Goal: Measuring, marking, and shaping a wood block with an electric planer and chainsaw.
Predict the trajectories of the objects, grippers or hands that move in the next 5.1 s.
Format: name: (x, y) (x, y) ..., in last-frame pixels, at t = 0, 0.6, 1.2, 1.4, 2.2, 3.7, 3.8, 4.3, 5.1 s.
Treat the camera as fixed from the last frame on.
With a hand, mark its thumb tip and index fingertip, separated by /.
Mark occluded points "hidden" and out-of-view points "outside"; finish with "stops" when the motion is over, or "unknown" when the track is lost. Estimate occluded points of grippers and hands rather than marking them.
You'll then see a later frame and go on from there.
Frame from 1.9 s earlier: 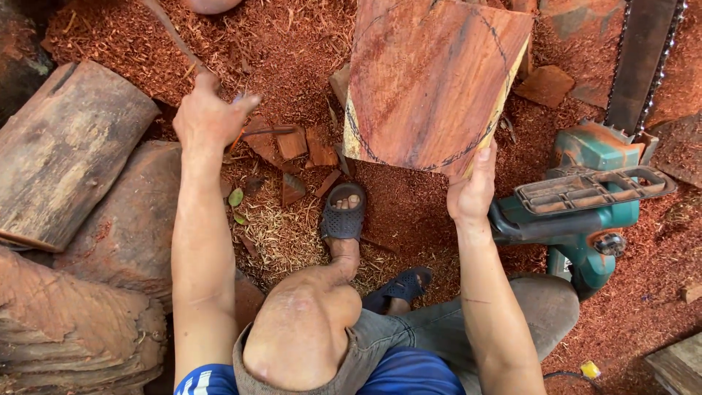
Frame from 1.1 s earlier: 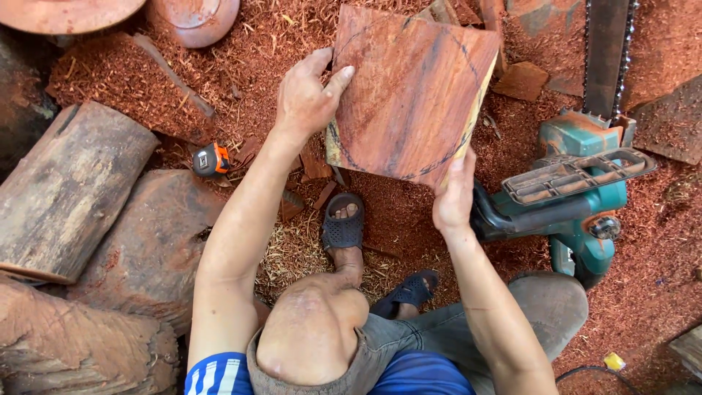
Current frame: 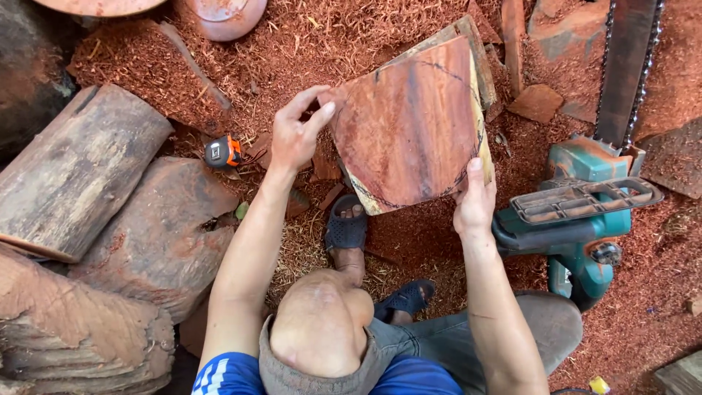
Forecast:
reddish wood block with a marked circle: (411, 126) (411, 139) (389, 121) (395, 127) (439, 116) (421, 140) (418, 139) (411, 139) (410, 149)
left hand: (330, 107)/(328, 87) (342, 152)/(332, 134) (302, 157)/(294, 143) (312, 168)/(305, 158) unknown
right hand: (477, 161)/(476, 142) (439, 210)/(436, 202) (470, 178)/(489, 158) (469, 148)/(511, 120) (421, 227)/(436, 202) (481, 192)/(475, 180) (480, 192)/(475, 179) (484, 181)/(478, 170) (480, 218)/(478, 198)

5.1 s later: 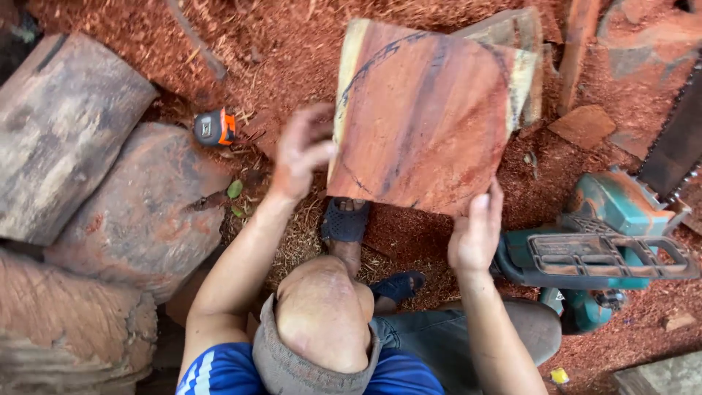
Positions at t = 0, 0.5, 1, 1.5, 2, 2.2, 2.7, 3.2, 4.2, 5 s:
reddish wood block with a marked circle: (426, 116) (401, 195) stops
teal electric chainsaw: (609, 233) (609, 233) (666, 270) outside (356, 364) (360, 334) (435, 267) (427, 247) (429, 240) (425, 239)
left hand: (330, 151)/(325, 110) (657, 361)/(608, 299) outside/(619, 248) outside/(460, 360) (385, 360)/(368, 329) (389, 337)/(379, 331) (456, 283)/(440, 271) (454, 273)/(434, 269) (458, 269)/(437, 260) (451, 266)/(436, 257)
right hand: (481, 199)/(484, 176) outside outside outside outside outside (459, 348)/(479, 311) (451, 325)/(458, 301) (454, 322)/(461, 295) (455, 321)/(459, 298)

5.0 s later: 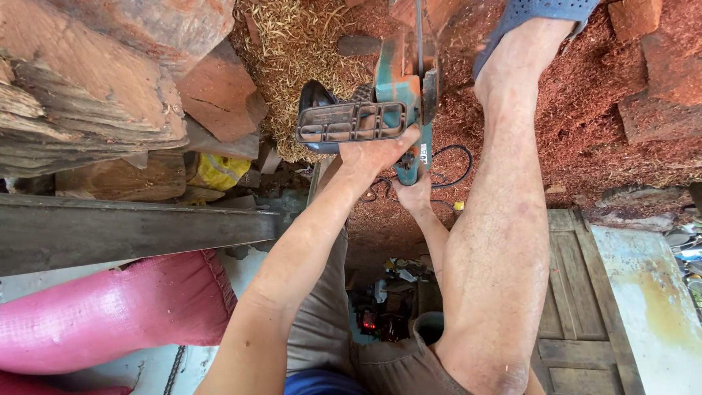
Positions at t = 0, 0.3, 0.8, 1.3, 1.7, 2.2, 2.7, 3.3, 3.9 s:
teal electric chainsaw: (400, 103) (399, 103) (412, 96) (419, 94) (427, 89) (427, 83) (432, 81) (436, 80) (438, 79)
left hand: (418, 131)/(404, 122) (412, 117)/(411, 117) (424, 123)/(408, 116) (420, 122)/(413, 124) (426, 124)/(414, 123) (430, 104)/(422, 109) (431, 106)/(425, 112) (432, 114)/(418, 122) (430, 118)/(416, 122)
right hand: (397, 181)/(405, 164) (394, 183)/(405, 167) (397, 185)/(410, 168) (488, 96)/(498, 92) (507, 100)/(517, 96) (519, 162)/(527, 155) (542, 189)/(550, 179) (558, 210)/(566, 199) (560, 230)/(568, 218)

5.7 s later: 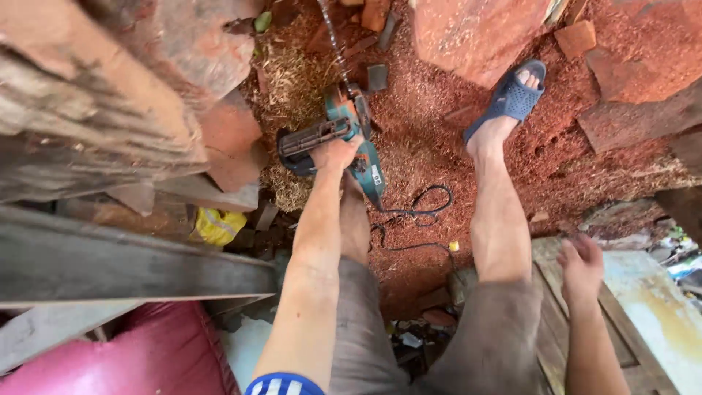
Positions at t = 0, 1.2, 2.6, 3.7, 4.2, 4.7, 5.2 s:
reddish wood block with a marked circle: (477, 33) outside (455, 28) outside stops
teal electric chainsaw: (346, 129) (351, 119) (343, 108) (374, 97) (360, 113) (387, 102) (385, 105)
left hand: (360, 140)/(341, 129) (395, 182)/(380, 171) (426, 56)/(410, 44) (382, 118)/(343, 107) (375, 122)/(360, 128) (408, 118)/(396, 125) (407, 118)/(390, 118)
right hand: (559, 246)/(570, 239) (527, 81)/(578, 56) outside (507, 168)/(528, 155) (440, 168)/(453, 157) (387, 173)/(394, 160) (380, 185)/(391, 165)

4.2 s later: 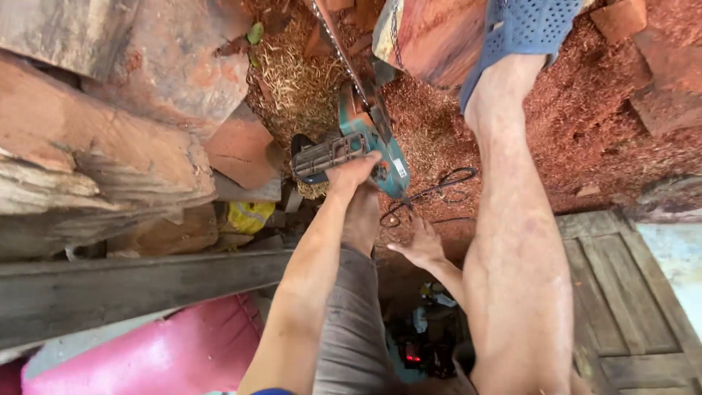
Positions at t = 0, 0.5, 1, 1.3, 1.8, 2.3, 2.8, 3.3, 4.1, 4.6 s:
teal electric chainsaw: (364, 140) (383, 146) (384, 144) (384, 143) (392, 139) (398, 130) (402, 126) (405, 121) (407, 115) (412, 114)
left hand: (378, 153)/(366, 155) (397, 178)/(389, 178) (396, 178)/(383, 171) (397, 178)/(388, 176) (398, 173)/(386, 170) (404, 169)/(392, 169) (401, 168)/(388, 176) (404, 165)/(392, 174) (406, 164)/(393, 166) (408, 162)/(397, 166)
right hand: (446, 202)/(461, 186) (389, 211)/(398, 192) (386, 216)/(398, 193) (385, 215)/(398, 195) (386, 215)/(400, 198) (389, 214)/(404, 194) (388, 210)/(399, 195) (389, 209)/(401, 192) (392, 206)/(405, 189) (394, 205)/(408, 187)

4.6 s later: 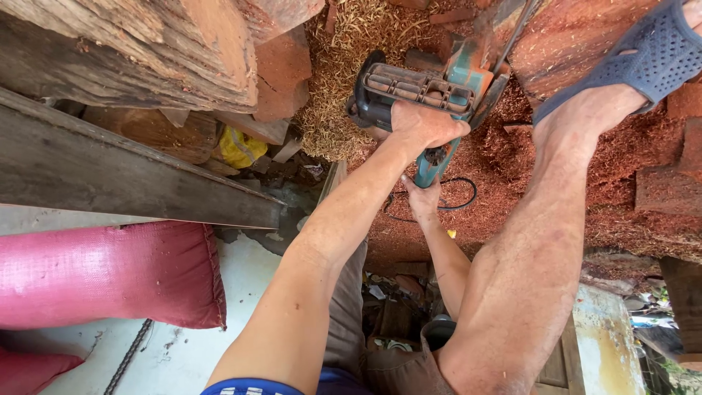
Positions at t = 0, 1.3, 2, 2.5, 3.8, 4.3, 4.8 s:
reddish wood block with a marked circle: (570, 42) (570, 42) (570, 42) (653, 9) outside stops
teal electric chainsaw: (463, 86) (458, 60) (404, 82) (404, 82) (398, 43) (475, 281) outside
left hand: (458, 128)/(438, 131) (440, 115)/(430, 82) outside outside (405, 49)/(378, 33) (519, 256)/(468, 238) outside
right hand: (402, 177)/(420, 164) (449, 213)/(475, 200) (537, 147)/(540, 136) (504, 89)/(562, 66) (527, 199)/(523, 190) unknown

